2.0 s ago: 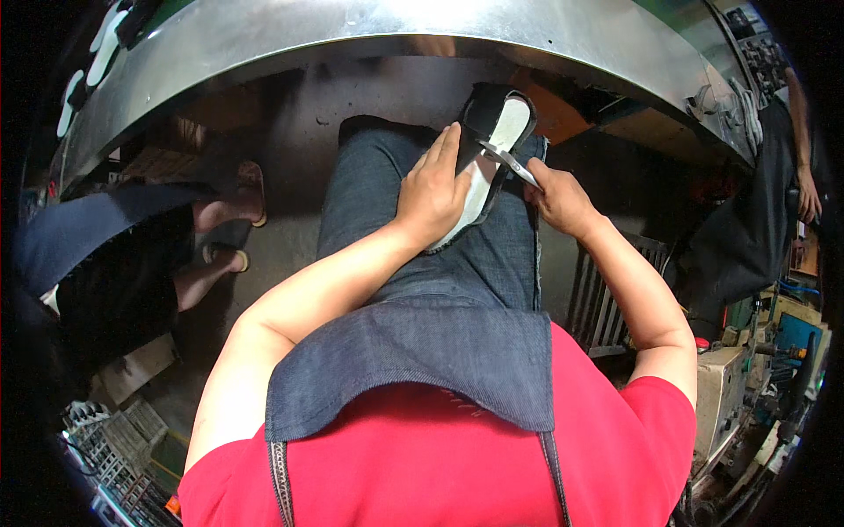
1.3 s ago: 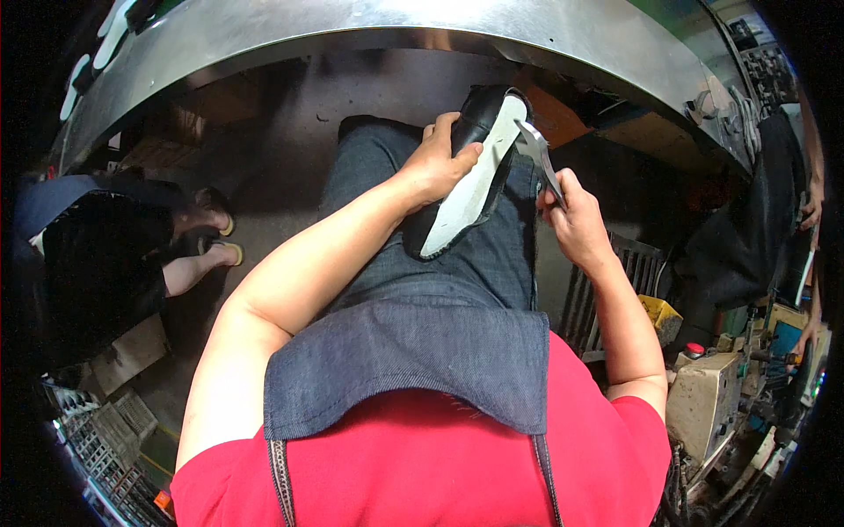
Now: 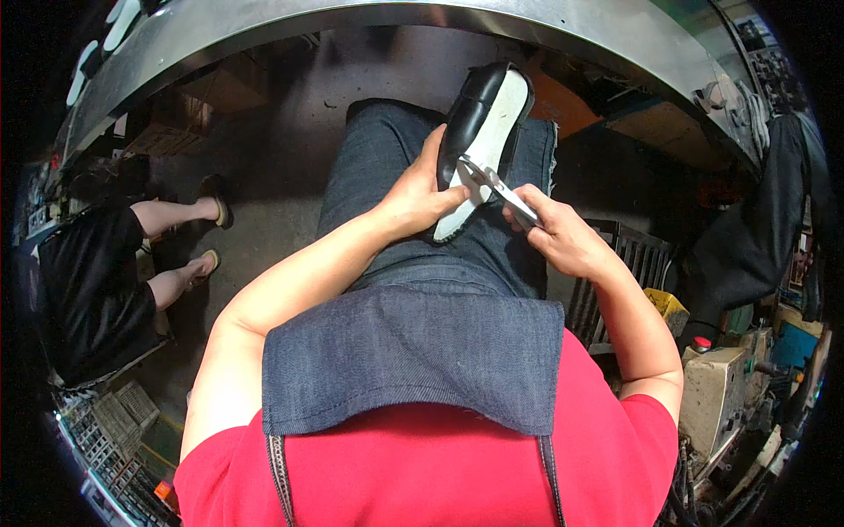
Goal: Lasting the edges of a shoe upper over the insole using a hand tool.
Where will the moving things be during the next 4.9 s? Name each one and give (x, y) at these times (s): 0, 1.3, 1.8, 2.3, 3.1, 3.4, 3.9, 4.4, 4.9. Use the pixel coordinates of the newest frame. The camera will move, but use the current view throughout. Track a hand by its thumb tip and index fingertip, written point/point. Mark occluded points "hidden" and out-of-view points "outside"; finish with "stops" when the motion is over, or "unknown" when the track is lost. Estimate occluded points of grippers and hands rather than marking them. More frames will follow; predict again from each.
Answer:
metal lasting pliers: (504, 192) (511, 156) (501, 195) (501, 196) (515, 169) (512, 187) (500, 201) (505, 204) (513, 180)
right hand: (537, 232)/(513, 211) (523, 200)/(517, 190) (530, 233)/(518, 217) (532, 223)/(530, 218) (532, 211)/(525, 202) (537, 227)/(529, 218) (535, 231)/(526, 219) (535, 224)/(532, 217) (526, 224)/(521, 217)

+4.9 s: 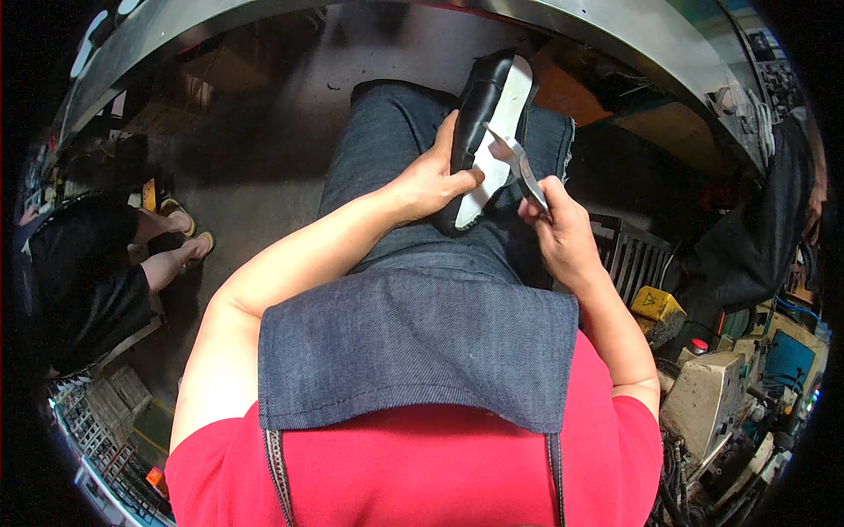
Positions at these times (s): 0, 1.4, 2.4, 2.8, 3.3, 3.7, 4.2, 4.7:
black leather shoe with white insole: (484, 137) (480, 129) (516, 162) (517, 160) (522, 160) (519, 152) (523, 158) (518, 161)
metal lasting pliers: (522, 169) (542, 176) (612, 89) (543, 197) (534, 196) (529, 192) (537, 205) (559, 192)
left hand: (479, 176)/(459, 111) (473, 130)/(476, 125) (519, 159)/(506, 112) (499, 172)/(485, 118) (498, 181)/(483, 123) (500, 185)/(481, 117) (507, 184)/(495, 118) (509, 178)/(496, 116)
right hand: (533, 214)/(530, 207) (502, 202)/(524, 200) (599, 115)/(613, 117) (559, 252)/(543, 215) (567, 246)/(553, 215) (554, 211)/(555, 203) (560, 223)/(560, 214) (557, 233)/(557, 222)

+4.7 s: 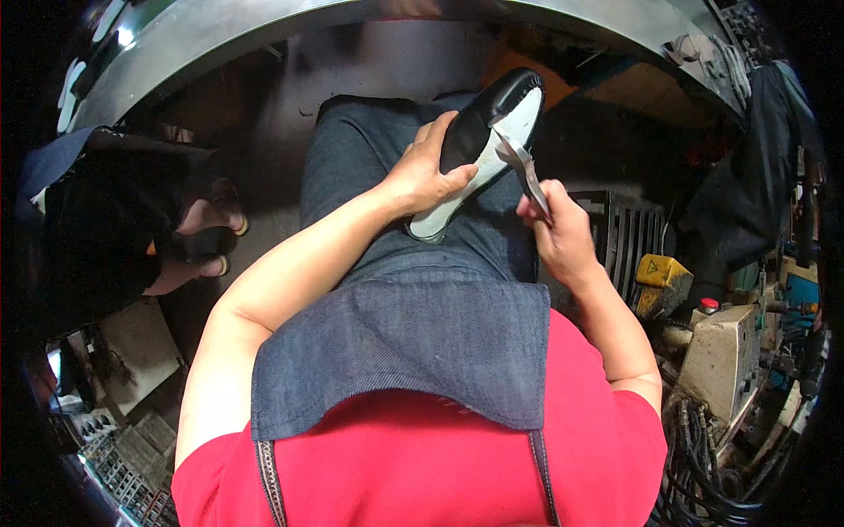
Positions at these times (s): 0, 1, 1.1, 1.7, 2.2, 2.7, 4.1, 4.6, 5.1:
metal lasting pliers: (526, 174) (528, 150) (528, 150) (528, 157) (523, 174) (519, 167) (533, 184) (532, 152) (539, 150)
left hand: (474, 170)/(452, 112) (486, 162)/(461, 108) (487, 162)/(462, 107) (494, 155)/(477, 110) (492, 126)/(485, 109) (487, 120)/(479, 108) (507, 138)/(486, 109) (501, 146)/(483, 106) (496, 150)/(477, 106)
right hand: (532, 215)/(529, 204) (562, 196)/(549, 175) (563, 194)/(550, 176) (544, 178)/(540, 168) (551, 211)/(540, 195) (544, 213)/(531, 199) (546, 224)/(542, 213) (539, 193)/(542, 182) (527, 184)/(537, 180)

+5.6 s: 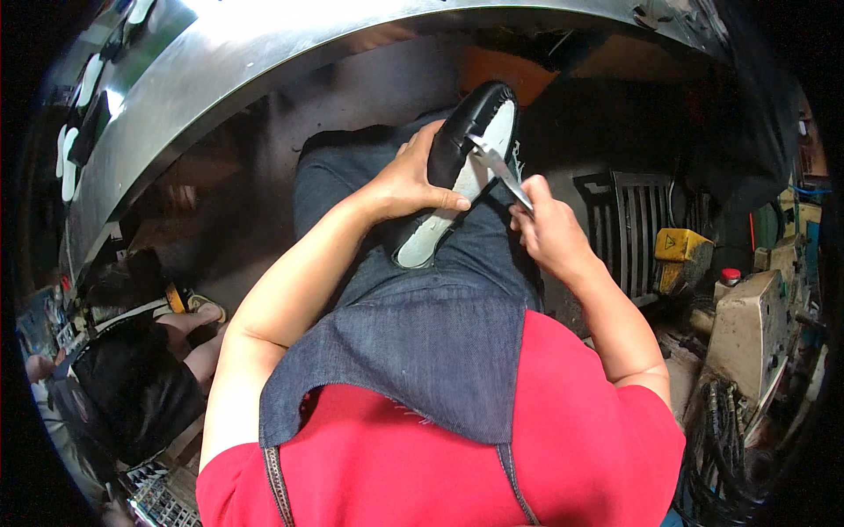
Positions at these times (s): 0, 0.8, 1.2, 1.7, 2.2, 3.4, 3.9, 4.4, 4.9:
black leather shoe with white insole: (458, 171) (455, 176) (456, 176) (457, 178) (459, 181) (455, 172) (455, 166) (530, 117) outside
metal lasting pliers: (502, 171) (523, 175) (517, 169) (513, 173) (536, 196) (512, 166) (481, 193) (560, 219) (488, 176)
left hand: (466, 209)/(448, 122) (474, 145)/(460, 119) (472, 147)/(457, 125) (474, 151)/(460, 126) (491, 134)/(474, 122) (418, 152)/(438, 144) (421, 170)/(424, 143) (521, 157)/(502, 91) outside
right hand: (513, 211)/(520, 199) (530, 219)/(528, 207) (530, 208)/(528, 200) (518, 200)/(526, 187) (536, 221)/(545, 212) (508, 199)/(523, 195) (497, 214)/(512, 206) (549, 242)/(554, 252) (492, 203)/(501, 192)

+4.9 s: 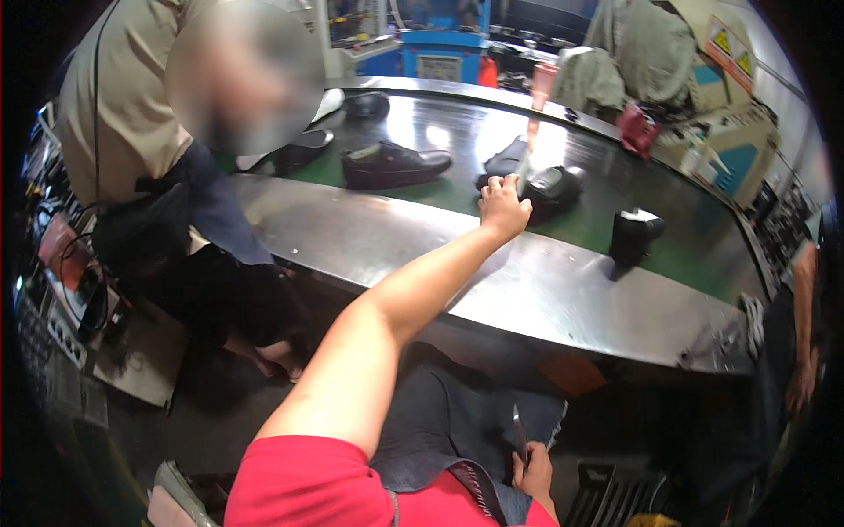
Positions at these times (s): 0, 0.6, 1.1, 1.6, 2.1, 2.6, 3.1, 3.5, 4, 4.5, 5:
metal lasting pliers: (520, 436) (507, 427) (544, 402) (519, 378) (509, 389) (534, 395) (512, 420) (511, 419) (512, 423) (513, 427) (529, 427)
black leather shoe with white insole: (504, 169) (500, 175) (449, 219) (459, 464) (447, 462) (437, 442) (463, 436) (464, 436) (464, 435) (468, 435) (473, 434)
left hand: (528, 204)/(512, 179) (509, 193)/(485, 161) (507, 211)/(517, 158) (491, 442)/(502, 383) (489, 438)/(496, 391) (476, 410)/(492, 374) (485, 394)/(492, 359) (488, 392)/(494, 359) (490, 393)/(494, 359) (494, 395)/(499, 362) (501, 397)/(506, 364)
right hand: (511, 455)/(522, 450) (510, 455)/(520, 442) (515, 430)/(536, 422) (500, 437)/(514, 379) (488, 436)/(513, 417) (512, 437)/(525, 409) (509, 463)/(505, 441) (511, 462)/(506, 439) (514, 471)/(508, 442) (510, 474)/(506, 436) (527, 473)/(526, 450)

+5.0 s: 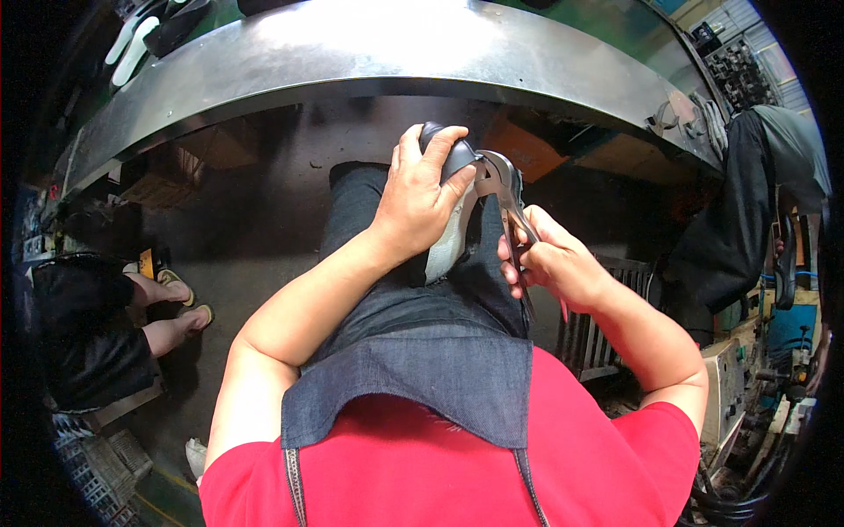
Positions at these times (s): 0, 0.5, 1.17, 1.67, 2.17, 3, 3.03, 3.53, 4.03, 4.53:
metal lasting pliers: (509, 204) (481, 196) (484, 189) (479, 185) (478, 191) (490, 172) (491, 174) (480, 223) (477, 210) (481, 215)
left hand: (464, 172)/(457, 131) (448, 157)/(448, 125) (429, 178)/(413, 153) (436, 179)/(421, 155) (446, 189)/(421, 156) (460, 179)/(434, 155) (460, 180)/(435, 156) (445, 232)/(420, 182) stops
right hand: (525, 263)/(515, 235) (490, 236)/(482, 219) (502, 236)/(484, 211) (517, 217)/(491, 201) (508, 209)/(505, 205) (510, 204)/(504, 201) (510, 205)/(505, 201) (512, 256)/(495, 248) (526, 230)/(506, 216) (516, 239)/(504, 235)

